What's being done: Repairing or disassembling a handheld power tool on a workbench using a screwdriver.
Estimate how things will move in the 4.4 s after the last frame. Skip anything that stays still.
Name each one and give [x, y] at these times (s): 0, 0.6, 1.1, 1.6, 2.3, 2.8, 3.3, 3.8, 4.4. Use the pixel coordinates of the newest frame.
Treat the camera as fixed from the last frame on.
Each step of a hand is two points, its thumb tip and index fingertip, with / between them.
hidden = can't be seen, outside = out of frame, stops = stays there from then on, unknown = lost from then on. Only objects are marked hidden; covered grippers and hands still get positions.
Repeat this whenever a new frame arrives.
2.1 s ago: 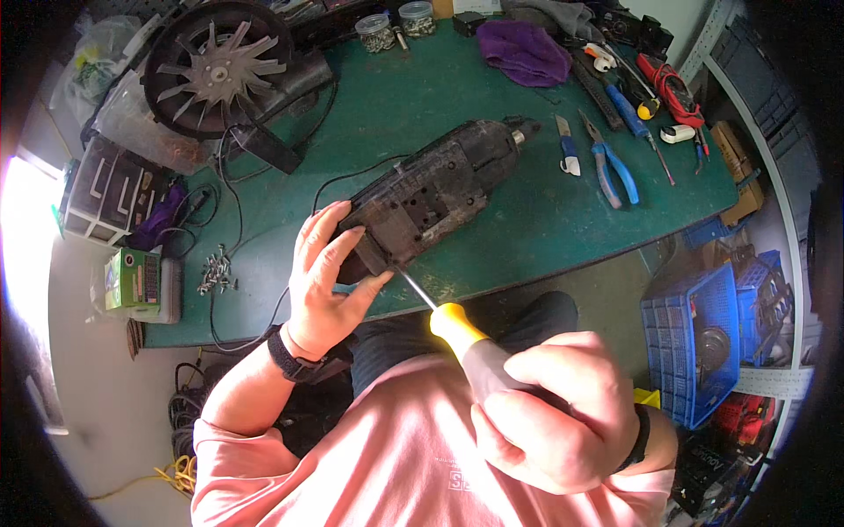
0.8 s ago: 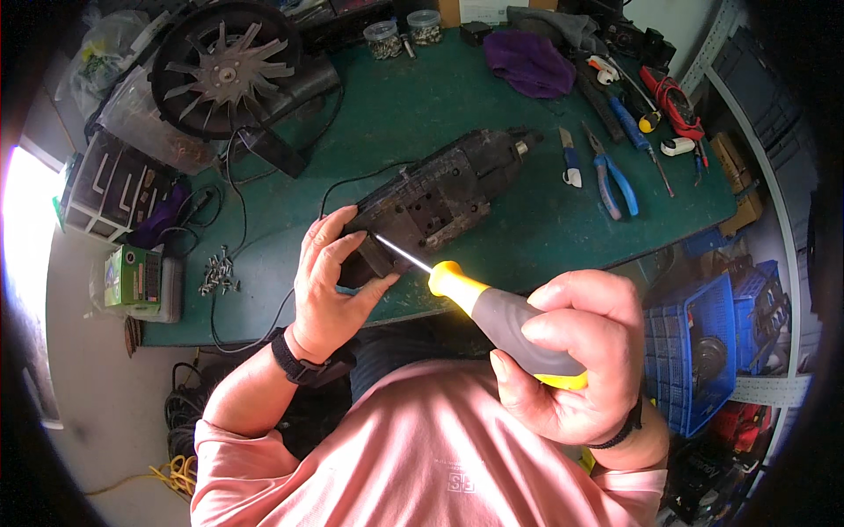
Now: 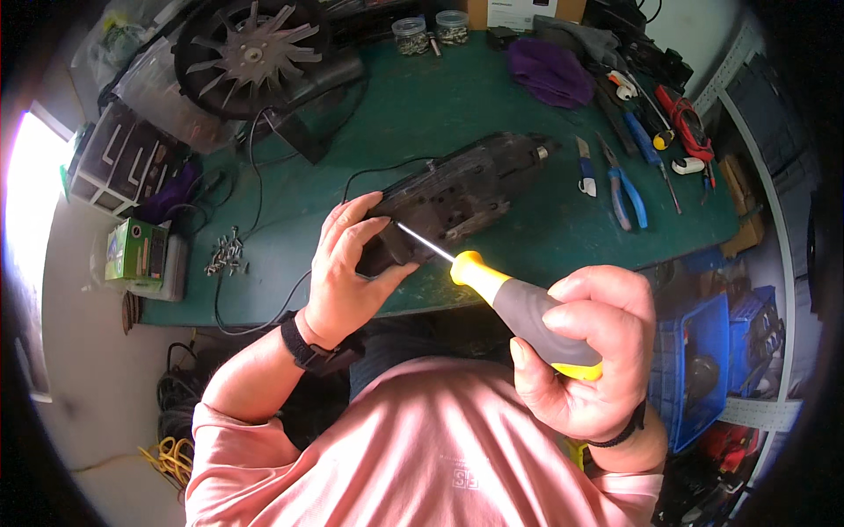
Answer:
black power tool with short cord: [451, 203] [450, 198] [452, 198] [452, 199] [416, 216] [427, 205] [436, 199] [392, 231] [388, 233]
yellow and gray screwdriver: [498, 287] [499, 284] [492, 292] [474, 294] [314, 94] [280, 91] [281, 65] hidden hidden
left hand: [405, 266]/[384, 222] [407, 263]/[384, 219] [408, 266]/[384, 222] [407, 267]/[385, 223] [400, 243]/[376, 202] [398, 238]/[373, 198] [395, 239]/[375, 202] [390, 238]/[368, 202] [390, 232]/[368, 196]
right hand: [510, 345]/[548, 307] [515, 336]/[551, 307] [507, 348]/[542, 317] [484, 359]/[507, 320] [343, 138]/[362, 83] [281, 115]/[300, 76] [297, 103]/[314, 84] [303, 153]/[292, 104] [331, 164]/[291, 108]

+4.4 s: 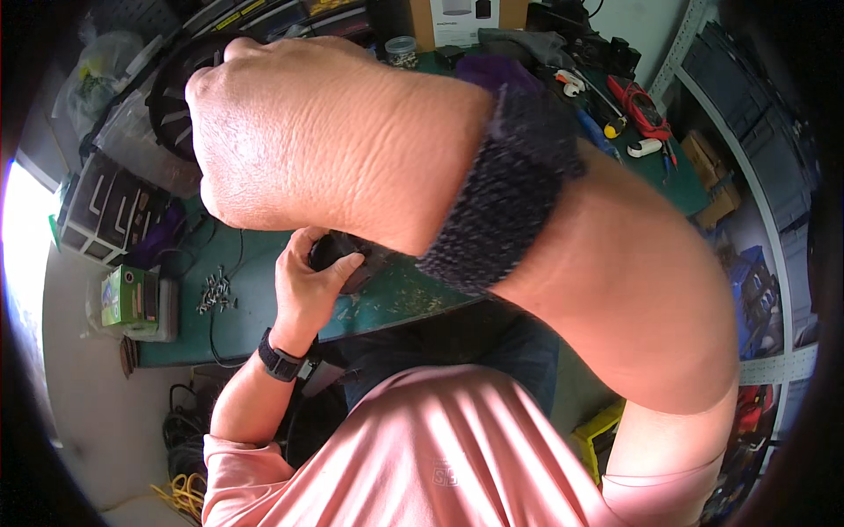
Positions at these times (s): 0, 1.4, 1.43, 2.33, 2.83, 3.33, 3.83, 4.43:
black power tool with short cord: [359, 256] [358, 262] [357, 260] [369, 251] [390, 221] [385, 229] stops
right hand: [295, 201]/[256, 157] [329, 213]/[294, 157] [334, 210]/[298, 155] [309, 158]/[299, 138] [293, 151]/[295, 134] [282, 162]/[282, 146] [282, 153]/[287, 140] [278, 132]/[282, 118]

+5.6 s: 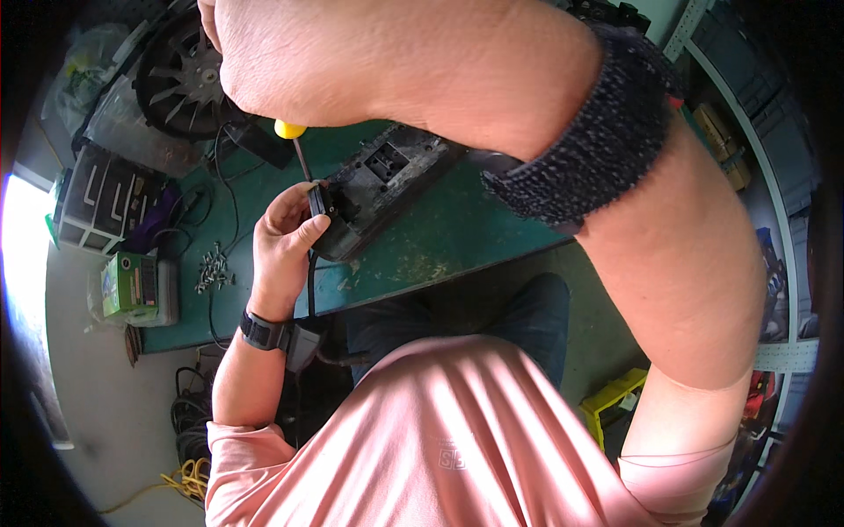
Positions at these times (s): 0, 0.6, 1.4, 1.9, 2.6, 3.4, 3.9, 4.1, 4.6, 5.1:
black power tool with short cord: [385, 177] [379, 175] [376, 179] [358, 183] [366, 169] [349, 182] [357, 166] stops
yellow and gray screwdriver: [290, 129] [566, 30] [539, 116] [523, 120] stops
left hand: [325, 215]/[318, 181] [335, 231]/[317, 187] [333, 245]/[320, 198] [334, 245]/[320, 199] [343, 246]/[320, 204] [295, 240]/[284, 220] [322, 216]/[315, 201] [324, 216]/[319, 203] [320, 216]/[317, 205] [311, 221]/[310, 212]
right hand: [267, 54]/[277, 37] [592, 25]/[604, 11] [545, 137]/[551, 126] [373, 220]/[374, 205] [343, 241]/[349, 234] [344, 238]/[351, 233] [346, 233]/[340, 210] [349, 233]/[332, 195] [342, 227]/[331, 200] [343, 226]/[332, 202]

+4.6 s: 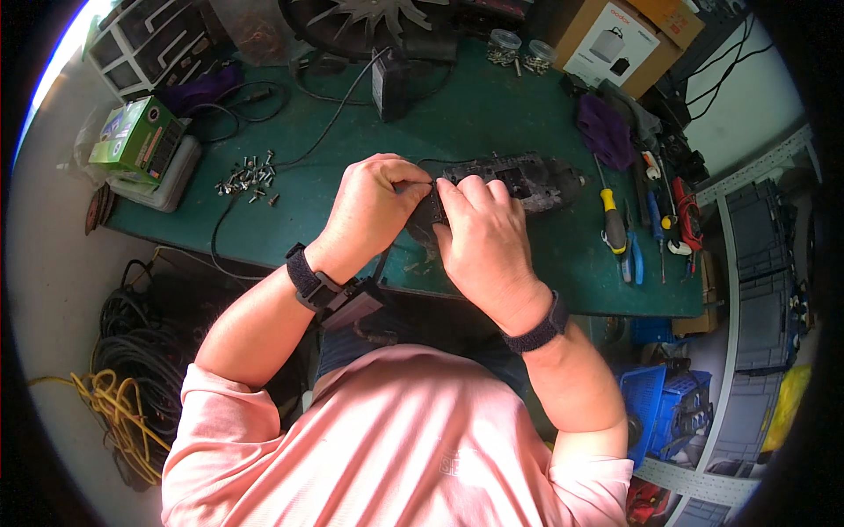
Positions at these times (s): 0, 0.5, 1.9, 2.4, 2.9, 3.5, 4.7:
black power tool with short cord: [501, 174] [500, 174] [480, 202] [480, 202] [480, 202] [480, 202] [497, 193]
left hand: [421, 191]/[424, 179] [411, 191]/[414, 182] [238, 211]/[236, 203] [239, 190]/[232, 178] [213, 246]/[208, 242] [202, 198]/[201, 180] [434, 231]/[429, 180]
right hand: [447, 215]/[446, 184] [448, 214]/[445, 186] [402, 283]/[411, 286] [339, 201]/[342, 196] [335, 140]/[336, 123] [578, 309]/[579, 293] [564, 291]/[573, 266]

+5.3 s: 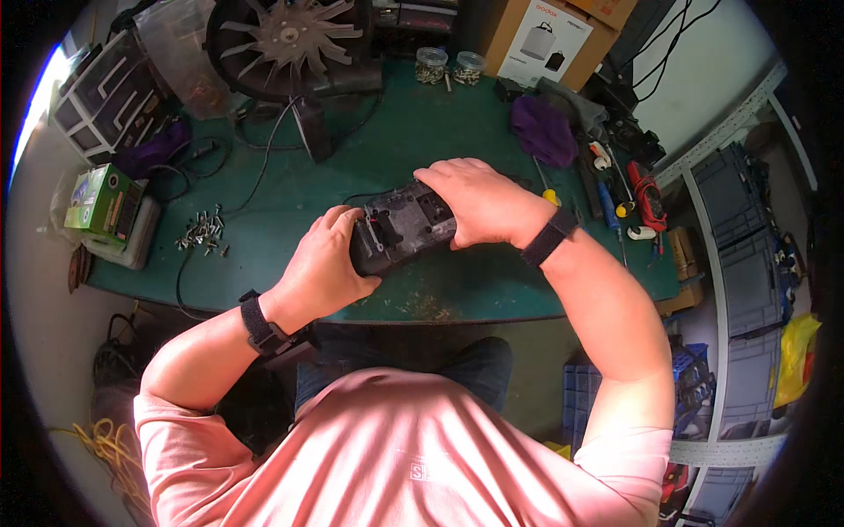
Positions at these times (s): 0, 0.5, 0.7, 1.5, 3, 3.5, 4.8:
black power tool with short cord: [415, 219] [403, 208] [401, 208] [391, 207] [401, 227] [414, 229] [473, 133]
thin black cable: [348, 198] hidden hidden hidden [322, 250] [325, 235] [294, 192]
left hand: [370, 280]/[360, 205] [346, 250]/[346, 178] [335, 243]/[343, 173] [341, 248]/[343, 175] [310, 268]/[306, 262] [318, 260]/[312, 255] [321, 250]/[304, 207]
right hand: [457, 235]/[421, 176] [422, 217]/[401, 168] [419, 216]/[404, 167] [406, 218]/[391, 170] [465, 254]/[448, 214] [452, 243]/[434, 184] [464, 176]/[490, 110]

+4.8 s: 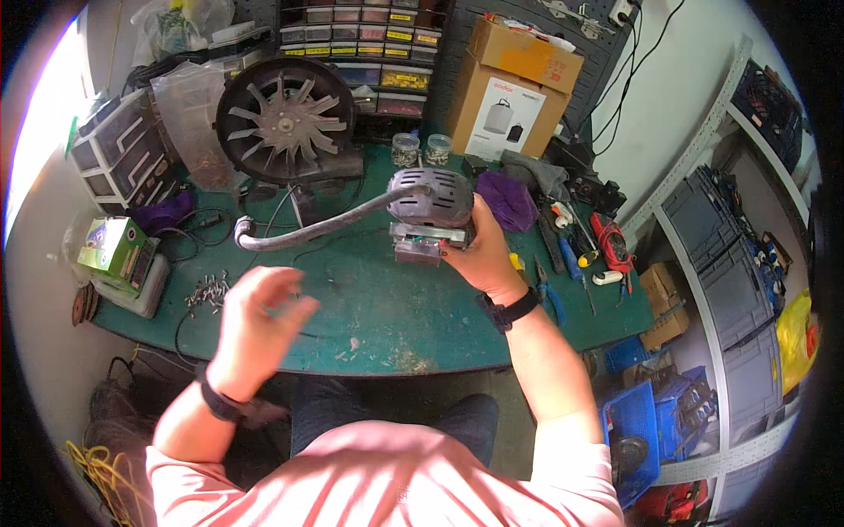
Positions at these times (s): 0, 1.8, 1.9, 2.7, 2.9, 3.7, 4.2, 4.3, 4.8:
black power tool with short cord: [433, 211] [474, 282] [473, 284] [429, 266] [429, 264] [425, 258] [454, 256] stops
yellow and gray screwdriver: [517, 263] hidden hidden [513, 266] [510, 267] [600, 227] [638, 224] [641, 231] [637, 248]
left hand: [312, 311]/[299, 275] [477, 318]/[459, 246] [477, 319]/[461, 247] [450, 296]/[430, 235] [449, 293]/[432, 232] [445, 291]/[427, 224] [471, 286]/[460, 225] [469, 282]/[460, 223] [463, 281]/[452, 224]
right hand: [428, 248]/[445, 190] [455, 289]/[474, 243] [456, 288]/[474, 244] [509, 295]/[528, 283] [509, 287]/[523, 278] [619, 225]/[633, 215] [708, 223]/[712, 190] [707, 233]/[713, 194] [697, 255]/[717, 206]

